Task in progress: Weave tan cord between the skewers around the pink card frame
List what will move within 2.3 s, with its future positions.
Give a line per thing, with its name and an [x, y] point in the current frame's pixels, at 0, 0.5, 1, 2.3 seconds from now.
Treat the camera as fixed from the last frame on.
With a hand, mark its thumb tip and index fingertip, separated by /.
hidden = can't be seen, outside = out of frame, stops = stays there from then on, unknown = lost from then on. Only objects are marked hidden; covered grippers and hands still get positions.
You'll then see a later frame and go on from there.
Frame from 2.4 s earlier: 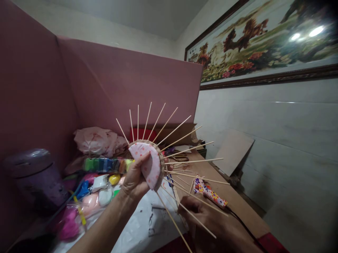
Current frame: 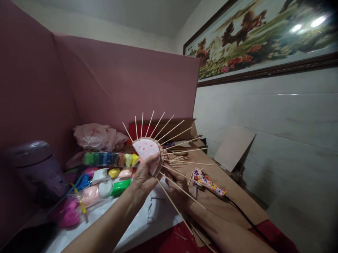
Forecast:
pink card frame with skewers: [148, 154] [134, 150] [126, 148] [121, 148]
tan cord: hidden [173, 199] [170, 182] [162, 181]
left hand: [159, 157]/[161, 151] [145, 149]/[144, 148] [136, 145]/[136, 145] [126, 141]/[130, 143]

